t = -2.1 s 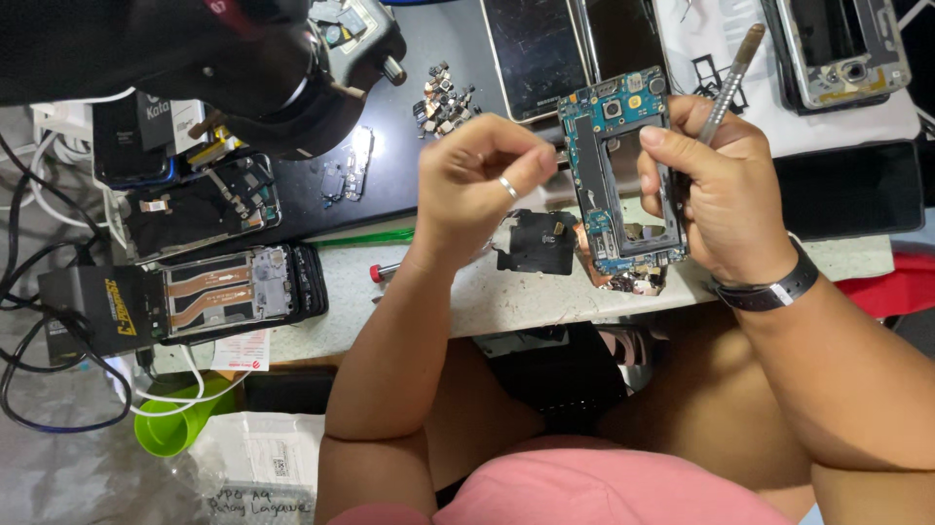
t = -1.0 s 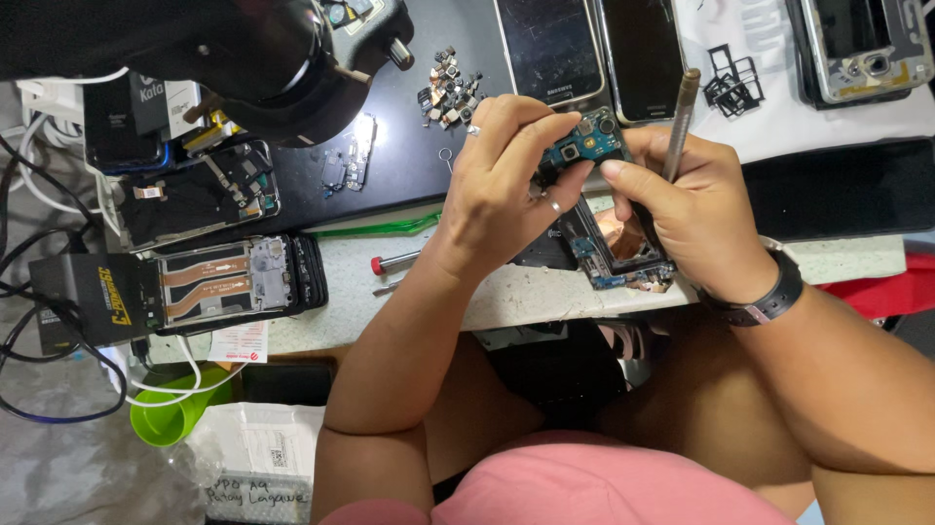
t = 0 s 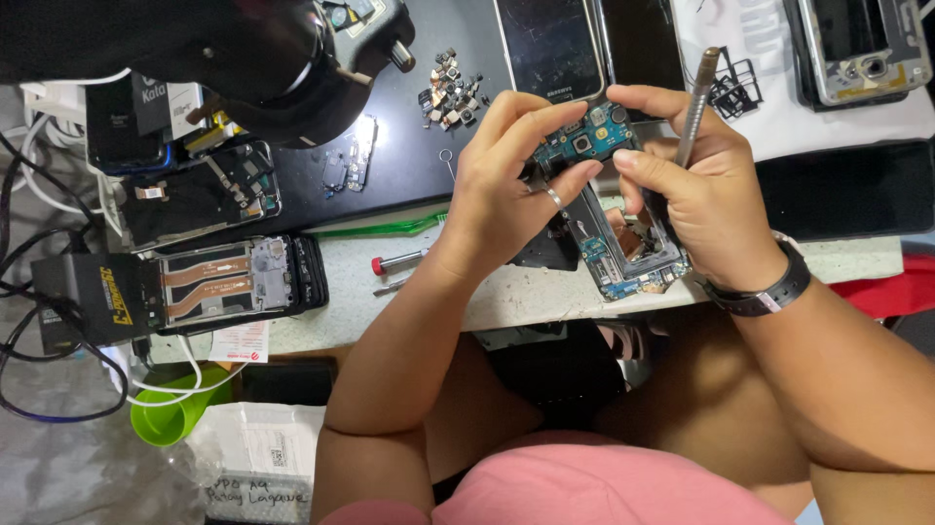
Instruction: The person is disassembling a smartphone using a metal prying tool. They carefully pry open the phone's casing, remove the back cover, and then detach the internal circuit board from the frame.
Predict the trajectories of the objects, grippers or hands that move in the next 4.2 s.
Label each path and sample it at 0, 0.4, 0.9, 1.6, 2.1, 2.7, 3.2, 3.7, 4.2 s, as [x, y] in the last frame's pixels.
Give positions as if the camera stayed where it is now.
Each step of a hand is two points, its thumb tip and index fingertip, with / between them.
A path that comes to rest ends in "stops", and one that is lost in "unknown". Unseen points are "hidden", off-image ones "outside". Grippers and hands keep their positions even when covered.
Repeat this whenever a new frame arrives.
phone frame with blue circuit board: [614, 201] [617, 197] [606, 199] [633, 192] [632, 196] [632, 172] [681, 135] stops
metal prying tool: [695, 112] [699, 106] [687, 104] [712, 94] [714, 94] [731, 78] [799, 59] stops
red-capped screwdriver: [402, 261] [402, 261] [402, 261] [402, 261] [402, 261] [402, 261] [402, 261] [464, 245] [459, 242]
left hand: [597, 168]/[586, 102] [594, 160]/[576, 111] [583, 159]/[568, 115] [558, 144]/[555, 93] [554, 139]/[551, 85] [541, 116]/[546, 103] [422, 268]/[419, 263] [450, 265]/[458, 246] [465, 255]/[457, 241]
right hand: [619, 158]/[613, 97] [624, 153]/[617, 94] [616, 152]/[609, 98] [639, 143]/[630, 86] [639, 145]/[633, 84] [649, 128]/[650, 140] [713, 87]/[722, 104] [714, 93]/[717, 102] [711, 94]/[721, 111]

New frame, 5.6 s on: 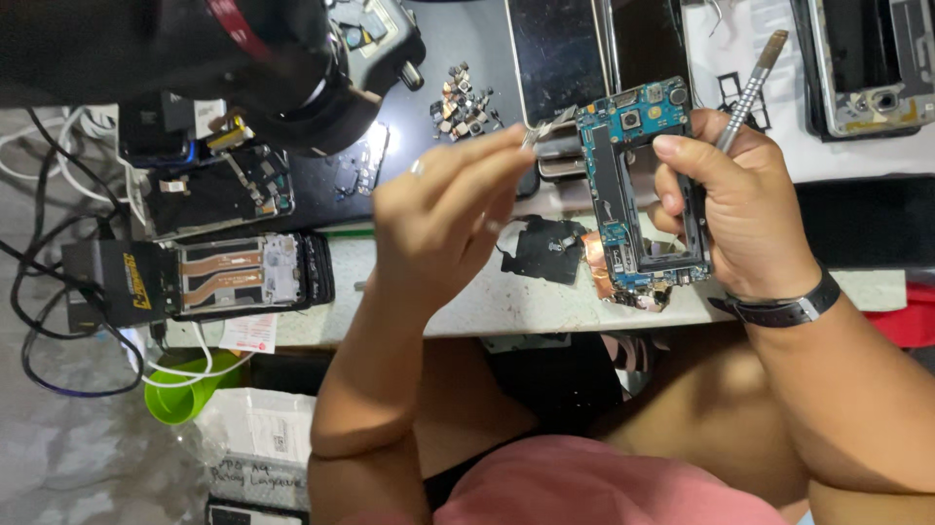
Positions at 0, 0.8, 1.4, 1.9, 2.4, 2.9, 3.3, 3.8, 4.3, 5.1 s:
phone frame with blue circuit board: [646, 182] [640, 188] [623, 205] [624, 205] [624, 205] [629, 206] stops
metal prying tool: [748, 96] [733, 104] [705, 121] [705, 121] [707, 121] [712, 120] [712, 120] [713, 123] stops
red-capped screwdriver: [523, 143] [505, 163] [528, 172] [531, 179] [531, 183] [530, 186] [530, 185] [525, 166] [522, 167] [528, 173]
left hand: [508, 174]/[526, 150] [536, 160]/[526, 133] [553, 174]/[517, 156] [556, 175]/[520, 157] [558, 181]/[522, 164] [559, 178]/[522, 164] [559, 178]/[522, 164] [550, 173]/[501, 145] [548, 174]/[492, 149] [555, 181]/[504, 157]
right hand: [668, 141]/[668, 147] [654, 149]/[665, 160] [635, 164]/[635, 167] [634, 165]/[634, 167] [634, 166]/[632, 169] [639, 164]/[639, 168] [637, 165]/[641, 167] stops

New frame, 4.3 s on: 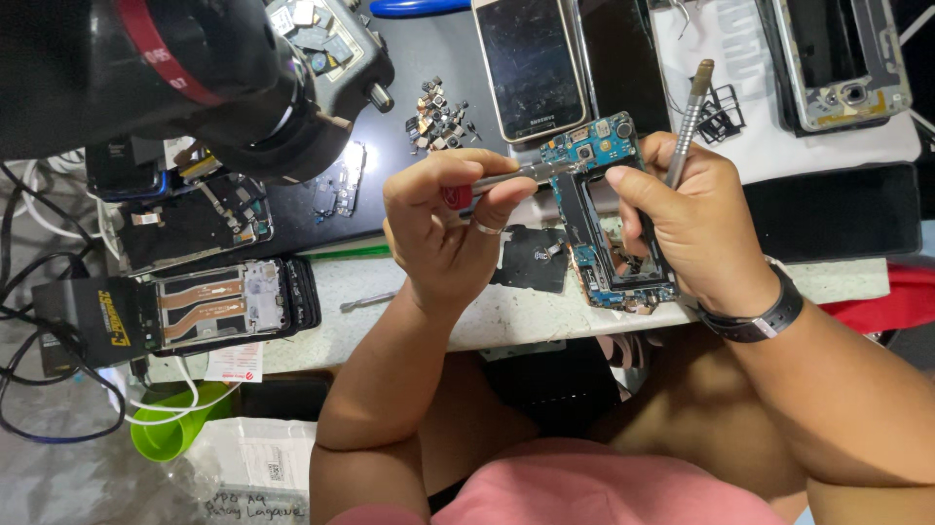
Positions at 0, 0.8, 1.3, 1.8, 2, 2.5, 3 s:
metal prying tool: [688, 125] [691, 123] [693, 121] [695, 120] [705, 116] [712, 127] [712, 117]
red-capped screwdriver: [497, 182] [503, 188] [503, 193] [516, 190] [535, 177] [522, 194] [530, 189]
left hand: [522, 190]/[463, 170] [530, 197]/[475, 177] [531, 204]/[475, 181] [542, 196]/[508, 181] [543, 194]/[527, 184] [554, 188]/[520, 186] [548, 180]/[524, 171]
right hand: [617, 172]/[620, 179] [618, 171]/[624, 175] [618, 170]/[624, 177] [618, 167]/[633, 181] [625, 163]/[640, 180] stops

